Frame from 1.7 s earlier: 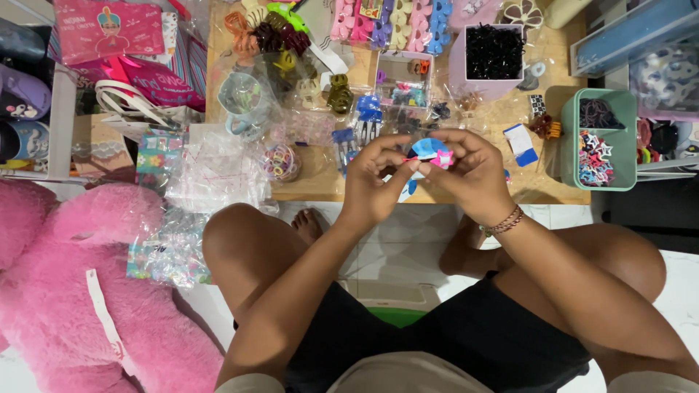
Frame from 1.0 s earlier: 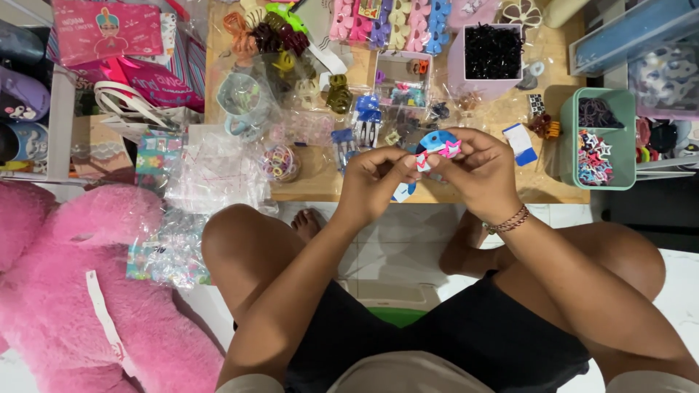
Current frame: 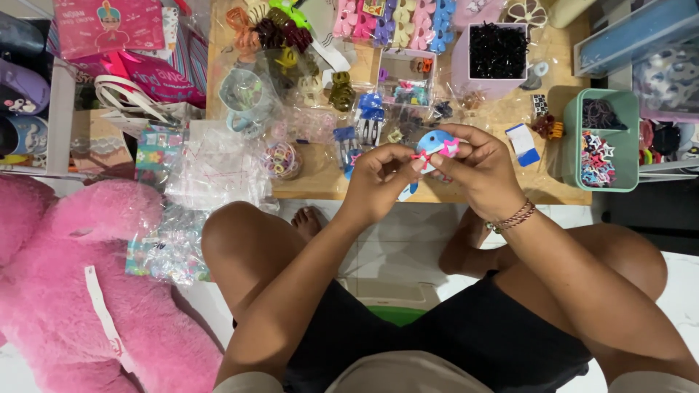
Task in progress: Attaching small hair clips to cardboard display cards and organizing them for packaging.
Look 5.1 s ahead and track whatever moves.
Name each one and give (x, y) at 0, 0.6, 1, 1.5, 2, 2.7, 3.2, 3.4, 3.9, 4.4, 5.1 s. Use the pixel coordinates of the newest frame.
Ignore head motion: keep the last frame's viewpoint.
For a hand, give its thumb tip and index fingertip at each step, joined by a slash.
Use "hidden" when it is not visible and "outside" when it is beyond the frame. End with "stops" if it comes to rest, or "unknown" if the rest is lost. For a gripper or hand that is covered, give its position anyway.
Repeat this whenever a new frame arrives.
blue and white display card with star hair clips: (435, 151) (434, 153) (438, 158) (423, 149) (389, 141) (414, 168) (424, 142) (426, 142) (432, 152) (439, 136) (425, 158)
small clear plastic bag: hidden hidden hidden hidden hidden hidden hidden hidden (314, 133) (394, 152) (398, 158)
left hand: (420, 163)/(418, 156) (418, 162)/(416, 160) (418, 164)/(424, 167) (401, 149)/(404, 152) (374, 136)/(373, 124) (411, 185)/(393, 140) (259, 131)/(228, 118) (262, 133)/(254, 125) (313, 138)/(314, 138) (396, 164)/(389, 160) (394, 161)/(387, 155)
right hand: (432, 159)/(438, 130) (425, 164)/(432, 137) (431, 167)/(426, 138) (461, 136)/(446, 119) (475, 134)/(472, 131) (421, 176)/(416, 149) (430, 144)/(425, 128) (433, 143)/(427, 126) (442, 141)/(440, 131) (457, 135)/(460, 128) (436, 154)/(439, 148)

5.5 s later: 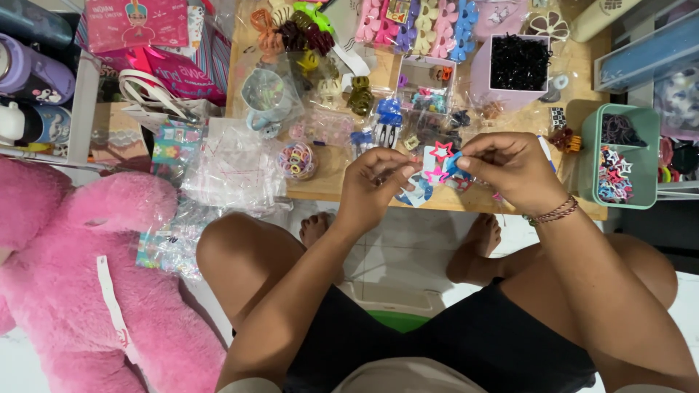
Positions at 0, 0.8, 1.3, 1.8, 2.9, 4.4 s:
blue and white display card with star hair clips: (442, 164) (452, 158) (439, 166) (430, 173) (426, 174) (451, 149)
small clear plastic bag: (416, 167) (411, 166) (411, 169) (409, 171) (403, 178) (418, 149)
left hand: (416, 168)/(410, 160) (407, 165)/(401, 157) (412, 165)/(407, 158) (411, 165)/(406, 155) (423, 180)/(415, 154) (414, 171)/(405, 141)
right hand: (457, 164)/(459, 157) (470, 158)/(473, 151) (455, 166)/(456, 158) (446, 173)/(449, 167) (441, 170)/(444, 163) (469, 149)/(475, 145)

